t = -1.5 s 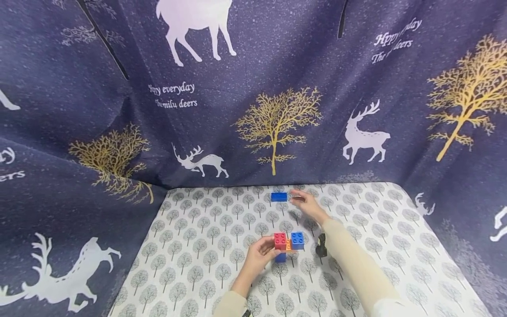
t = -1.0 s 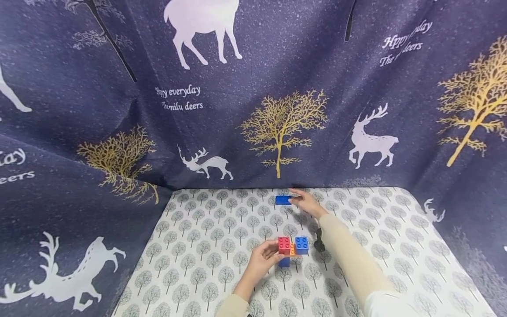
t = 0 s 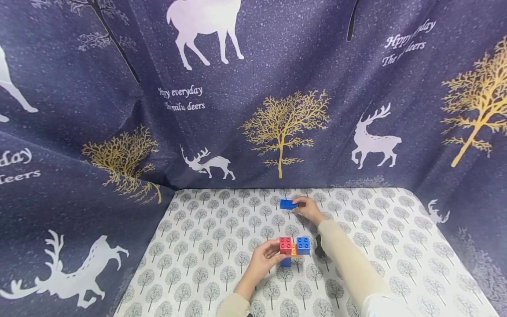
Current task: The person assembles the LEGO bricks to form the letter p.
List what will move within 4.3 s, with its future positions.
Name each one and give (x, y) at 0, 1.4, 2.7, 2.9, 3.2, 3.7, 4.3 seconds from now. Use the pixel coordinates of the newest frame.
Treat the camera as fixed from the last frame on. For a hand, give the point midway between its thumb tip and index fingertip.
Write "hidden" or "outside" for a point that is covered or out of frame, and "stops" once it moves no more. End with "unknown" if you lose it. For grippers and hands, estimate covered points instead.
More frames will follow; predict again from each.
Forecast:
long blue LEGO brick: (288, 204) (299, 202) (292, 222) (294, 228) (293, 234) (293, 239) (293, 239)
right hand: (292, 207) (302, 204) (297, 221) (298, 228) (298, 235) (297, 239) (296, 241)

